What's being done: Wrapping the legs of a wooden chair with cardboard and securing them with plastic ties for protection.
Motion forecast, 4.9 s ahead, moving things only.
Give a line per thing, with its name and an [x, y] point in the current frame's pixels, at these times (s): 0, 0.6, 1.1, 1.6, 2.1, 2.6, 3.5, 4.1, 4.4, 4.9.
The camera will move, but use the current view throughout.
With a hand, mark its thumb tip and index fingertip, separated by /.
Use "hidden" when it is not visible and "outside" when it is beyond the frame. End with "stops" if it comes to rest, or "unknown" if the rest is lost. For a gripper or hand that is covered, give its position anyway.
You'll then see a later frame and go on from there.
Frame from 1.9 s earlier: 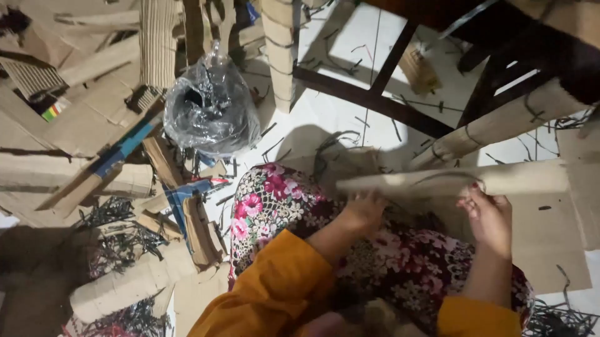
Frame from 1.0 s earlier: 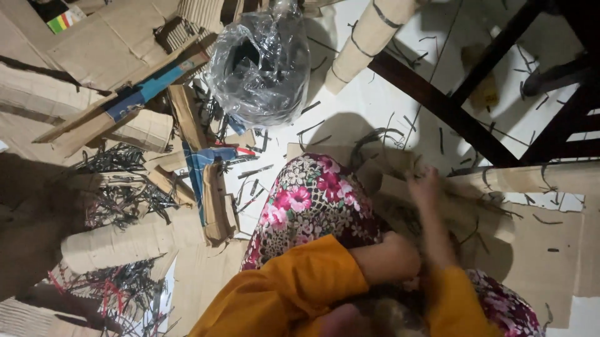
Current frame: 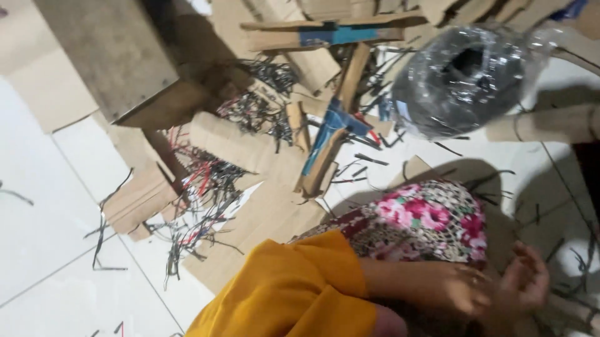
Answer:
T-shaped cardboard piece with blue print: [335, 122] [335, 122] [339, 127] [508, 205] outside outside outside outside outside outside
left hand: [466, 307]/[478, 306] [334, 174]/[338, 161] [311, 174]/[321, 159] [387, 222]/[412, 242] outside outside outside outside outside outside
right hand: [518, 263]/[524, 250] [383, 211]/[384, 208] [392, 214]/[394, 203] [495, 237]/[544, 219] outside outside outside outside outside outside

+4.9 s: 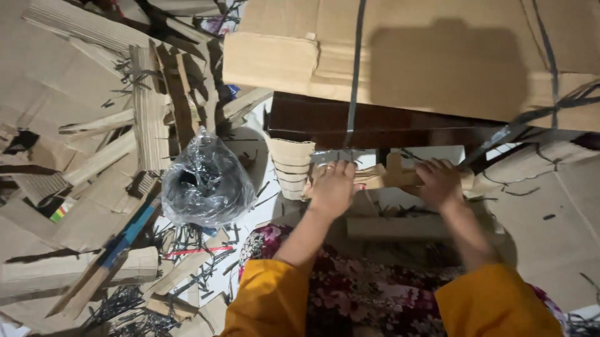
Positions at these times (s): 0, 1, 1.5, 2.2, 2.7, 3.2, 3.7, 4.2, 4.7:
long rolled cardboard sleeve: [424, 227] [424, 227] [489, 246] [495, 265] stops
black plastic tie: hidden hidden hidden [389, 211] [397, 232] [386, 199] [369, 198] [368, 181] [364, 187]
left hand: [360, 186]/[350, 171] [377, 216]/[370, 209] [386, 287]/[379, 286] [385, 293]/[375, 289] [394, 231]/[399, 227] [385, 209]/[390, 213] [369, 205]/[374, 205] [353, 235]/[356, 230] [360, 208]/[361, 213]
right hand: [404, 186]/[417, 165] [407, 226]/[415, 203] [438, 232]/[414, 220] [387, 226]/[385, 224] [393, 247]/[395, 241] [386, 204]/[390, 191] [361, 167]/[369, 167] [357, 194]/[361, 168] [358, 171]/[358, 168]

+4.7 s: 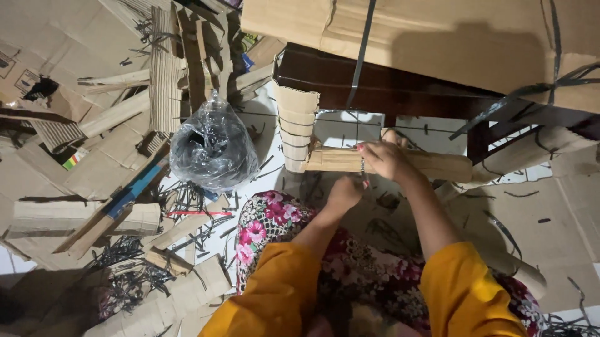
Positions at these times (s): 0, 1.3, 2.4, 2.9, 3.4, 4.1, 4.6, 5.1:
black plastic tie: [363, 167] [374, 168] [373, 168] [373, 158] [368, 158] [377, 166] [373, 157] [373, 157]
left hand: [356, 187]/[357, 192] [378, 196]/[378, 204] [373, 164]/[371, 141] [370, 171]/[347, 128] [365, 171]/[366, 136] [374, 166]/[377, 164] [375, 174]/[370, 174] [358, 176]/[374, 163]
right hand: [359, 149]/[359, 149] [375, 164]/[374, 161] [380, 170]/[378, 170] [378, 156]/[383, 155] [375, 158]/[372, 155] [382, 161]/[377, 162] [382, 143]/[380, 144] [372, 136]/[369, 136]

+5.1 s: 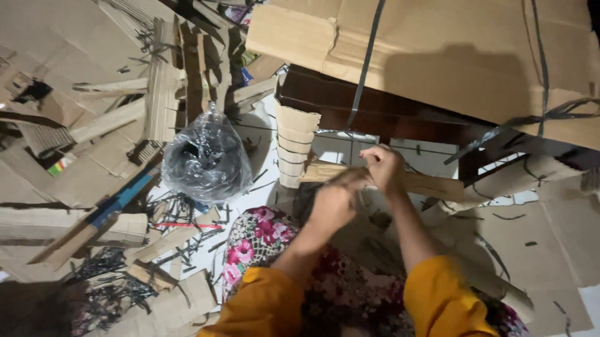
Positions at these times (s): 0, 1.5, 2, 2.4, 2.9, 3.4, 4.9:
left hand: [351, 195]/[367, 183] [361, 170]/[362, 169] [363, 170]/[362, 168] [362, 169]/[360, 168] [363, 172]/[359, 172] [356, 168]/[350, 156] [370, 250]/[371, 238]
right hand: [365, 155]/[362, 155] [367, 179]/[366, 184] [372, 171]/[372, 168] [369, 177]/[369, 173] [374, 178]/[371, 173] [375, 192]/[368, 192] [419, 254]/[417, 251]

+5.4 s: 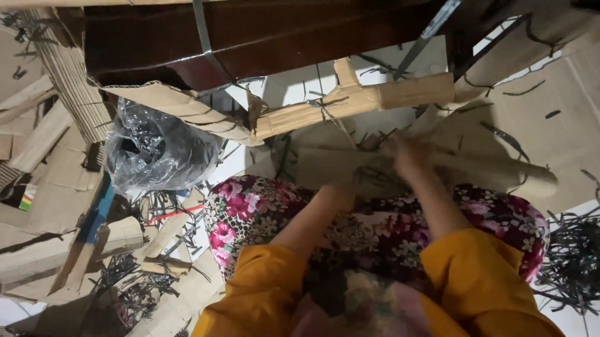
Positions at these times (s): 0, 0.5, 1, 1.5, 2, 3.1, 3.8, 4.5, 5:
long rolled cardboard sleeve: [473, 167] [493, 166] [480, 172] stops
black-handled scissors: [377, 177] [377, 177] [377, 177] [358, 152] [329, 150] [344, 176] [339, 170] [338, 147] [348, 146]
left hand: [353, 197]/[351, 195] [351, 200]/[349, 197] [349, 196]/[347, 193] [361, 161]/[354, 151] [326, 147]/[321, 141] [306, 119]/[305, 106] [305, 113]/[307, 105] [312, 111]/[312, 116] [309, 106]/[309, 114]
right hand: [398, 153]/[398, 141] [423, 145]/[437, 131] [405, 161]/[410, 160] [372, 162]/[365, 154] [347, 171]/[351, 155] [346, 202]/[350, 199] [340, 198]/[342, 189] [333, 166]/[352, 174] [344, 168]/[354, 173]

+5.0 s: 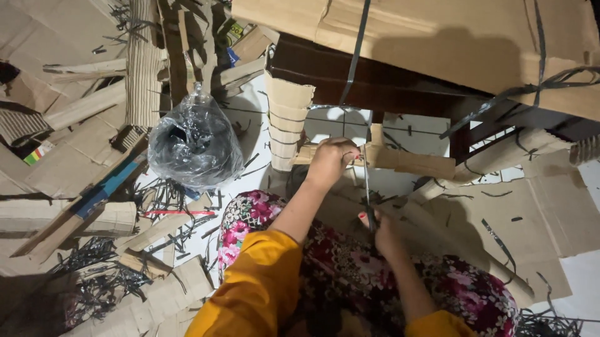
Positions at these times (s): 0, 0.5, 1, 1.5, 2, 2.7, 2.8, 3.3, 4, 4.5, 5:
black plastic tie: [358, 155] [358, 156] [357, 156] [344, 156] stops
black-handled scissors: [368, 197] [366, 191] [363, 192] [390, 229] [366, 238] [365, 230] [364, 229] [363, 222] [363, 222] hidden hidden
black plastic tie: hidden hidden hidden hidden hidden [298, 198] [298, 198] [295, 195] [360, 199] [357, 198] [360, 186]
left hand: [359, 152]/[356, 158] [359, 155]/[353, 158] [359, 154]/[356, 158] [351, 185]/[347, 149] [346, 246]/[337, 254] [351, 249]/[345, 258] [351, 246]/[346, 253] [355, 247]/[350, 251] [353, 196]/[353, 189] [369, 184]/[365, 178] [360, 189]/[360, 178]
right hand: [360, 215]/[366, 223] [355, 206]/[364, 212] [352, 203]/[355, 219] [381, 228]/[383, 229] [392, 241]/[383, 229] [341, 202]/[342, 192] [341, 195]/[339, 185] [299, 199]/[294, 188] [363, 203]/[367, 196] [359, 212]/[371, 199] [365, 195]/[366, 186]

